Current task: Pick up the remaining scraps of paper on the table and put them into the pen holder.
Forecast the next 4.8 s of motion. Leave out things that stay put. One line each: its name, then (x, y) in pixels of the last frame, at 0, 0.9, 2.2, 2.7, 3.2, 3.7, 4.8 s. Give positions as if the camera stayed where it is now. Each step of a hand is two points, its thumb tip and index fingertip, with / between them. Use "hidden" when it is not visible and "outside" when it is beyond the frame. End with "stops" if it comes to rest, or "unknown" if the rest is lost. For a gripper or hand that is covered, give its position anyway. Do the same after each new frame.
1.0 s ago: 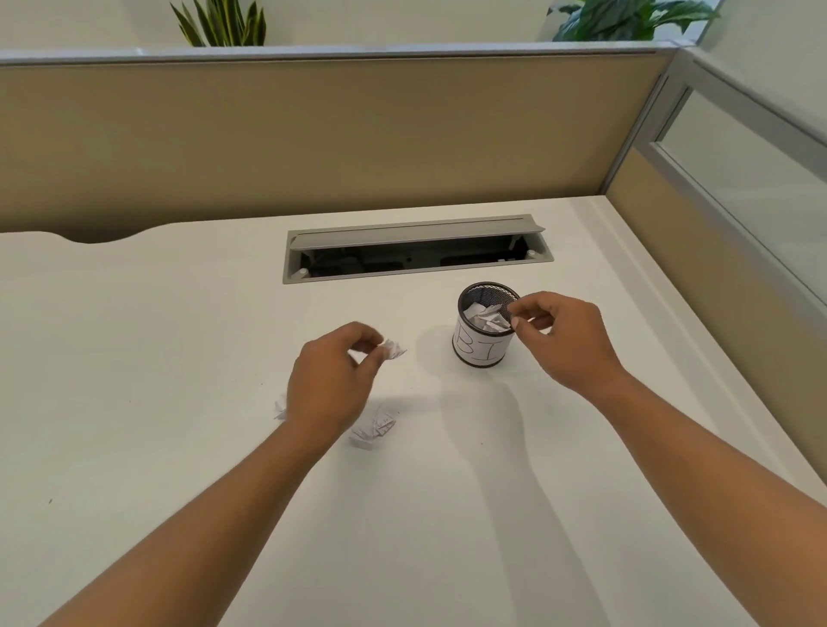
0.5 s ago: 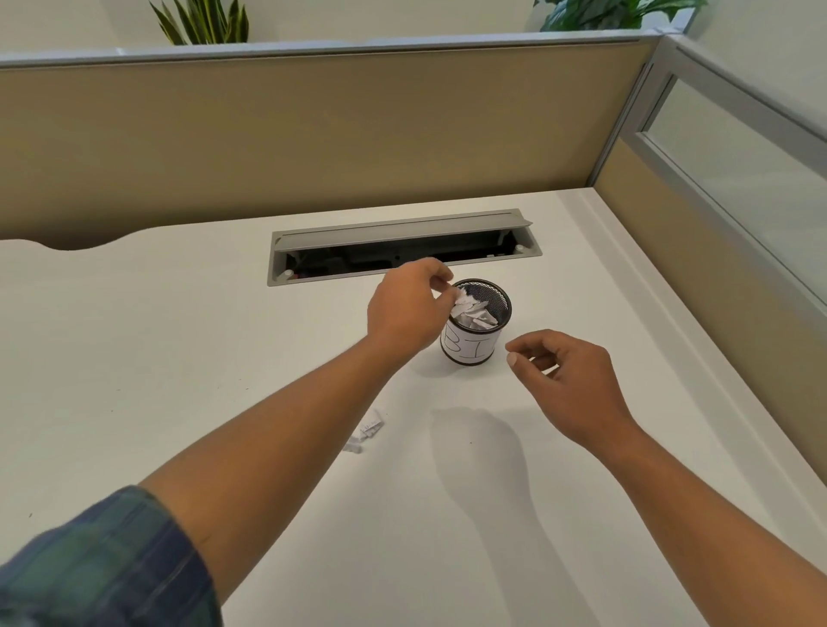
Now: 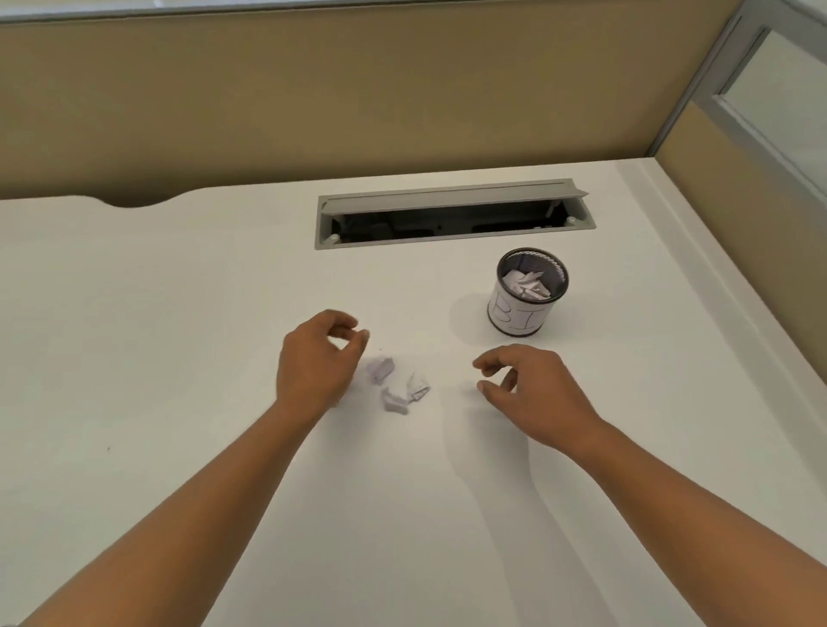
crumpled white paper scrap: (417, 388) (429, 398) (465, 389) (466, 388) (555, 304) (541, 284) (541, 284)
crumpled purplish-white paper scrap: hidden (326, 368) (420, 275) (517, 270) (489, 289) (466, 305) (467, 319)
left hand: (363, 328)/(356, 323) (310, 360)/(302, 348) (429, 275)/(415, 275) (529, 274)/(522, 262) (491, 280)/(496, 264) (455, 292)/(446, 279) (460, 325)/(459, 323)
right hand: (481, 383)/(475, 368) (433, 391)/(438, 389) (471, 380)/(481, 381) (473, 381)/(483, 383) (565, 304)/(574, 306) (563, 298)/(565, 300) (532, 415)/(533, 413)

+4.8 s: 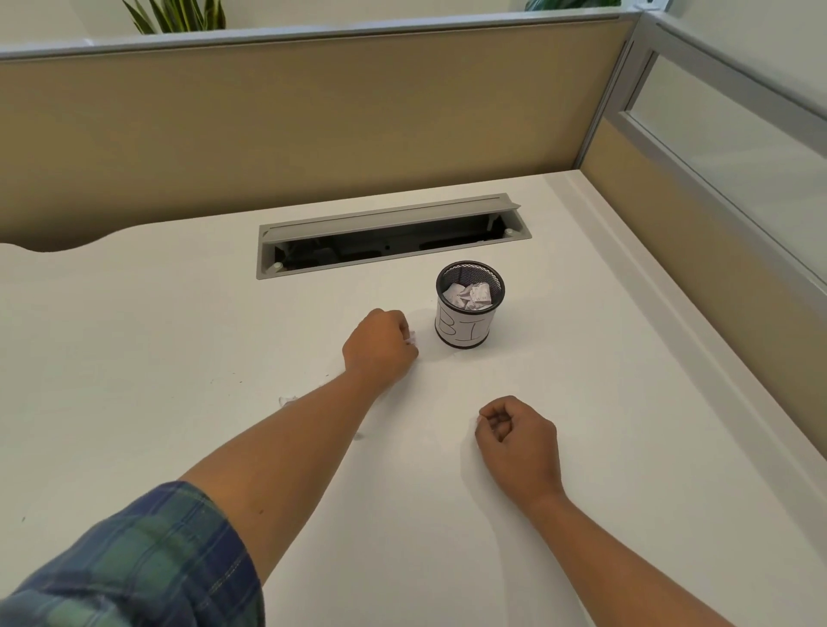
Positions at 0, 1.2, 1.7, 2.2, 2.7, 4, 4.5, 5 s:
crumpled white paper scrap: (358, 437) (358, 437) (358, 421) (455, 304) hidden hidden hidden hidden
elongated crumpled paper scrap: (284, 425) (284, 425) (280, 422) (273, 388) (402, 291) hidden hidden hidden
small crumpled paper scrap: (297, 405) (297, 405) (297, 405) (297, 405) (297, 405) (297, 405) (301, 396) (361, 334)
crumpled purplish-white paper scrap: (329, 395) (329, 395) (329, 395) (329, 395) hidden (325, 395) (344, 390) (472, 292)
left hand: (407, 343)/(405, 341) (251, 438)/(235, 427) (286, 423)/(270, 412) (268, 380)/(266, 391) (406, 278)/(394, 287) (266, 422)/(257, 411) (310, 397)/(285, 403) (360, 326)/(353, 335)
right hand: (482, 425)/(481, 423) (349, 439)/(353, 409) (354, 423)/(351, 426) (454, 306)/(451, 301) (497, 296)/(496, 295) (334, 402)/(327, 382) (355, 396)/(359, 397) (476, 297)/(476, 287)

